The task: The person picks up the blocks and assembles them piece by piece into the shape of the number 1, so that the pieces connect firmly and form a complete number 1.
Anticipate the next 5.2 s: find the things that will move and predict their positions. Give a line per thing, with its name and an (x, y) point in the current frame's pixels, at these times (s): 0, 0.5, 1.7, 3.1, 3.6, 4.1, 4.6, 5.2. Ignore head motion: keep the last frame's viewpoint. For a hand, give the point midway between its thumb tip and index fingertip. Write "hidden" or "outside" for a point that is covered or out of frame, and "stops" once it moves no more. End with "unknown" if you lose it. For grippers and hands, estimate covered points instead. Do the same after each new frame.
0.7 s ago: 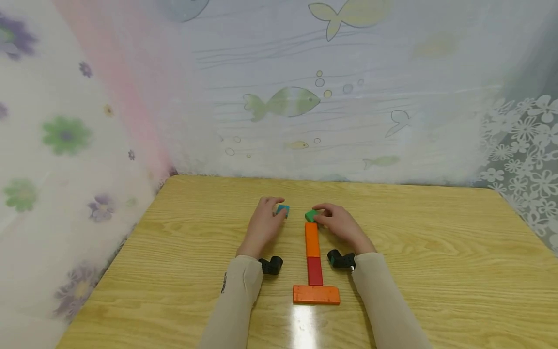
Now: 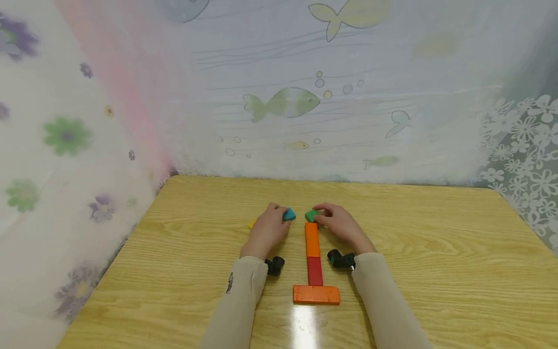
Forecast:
blue square block: (289, 215) (293, 218) (297, 218) stops
left hand: (287, 215) (288, 218) (293, 218) (299, 220) (300, 220) (297, 217) (295, 215) (276, 209)

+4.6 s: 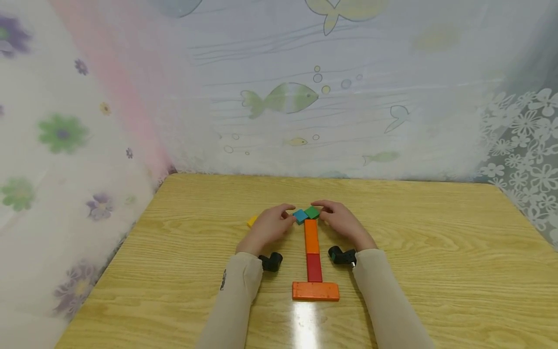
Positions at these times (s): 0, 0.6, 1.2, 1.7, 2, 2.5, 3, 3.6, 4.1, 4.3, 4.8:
yellow square block: (253, 222) (253, 222) (253, 222) (257, 225) (257, 224) (257, 225) (257, 221) (261, 222) (271, 222) (274, 223) (278, 223)
left hand: (294, 212) (275, 206) (264, 207) (258, 209) (256, 214) (256, 217) (258, 222) (262, 223) (271, 224) (274, 223) (278, 225)

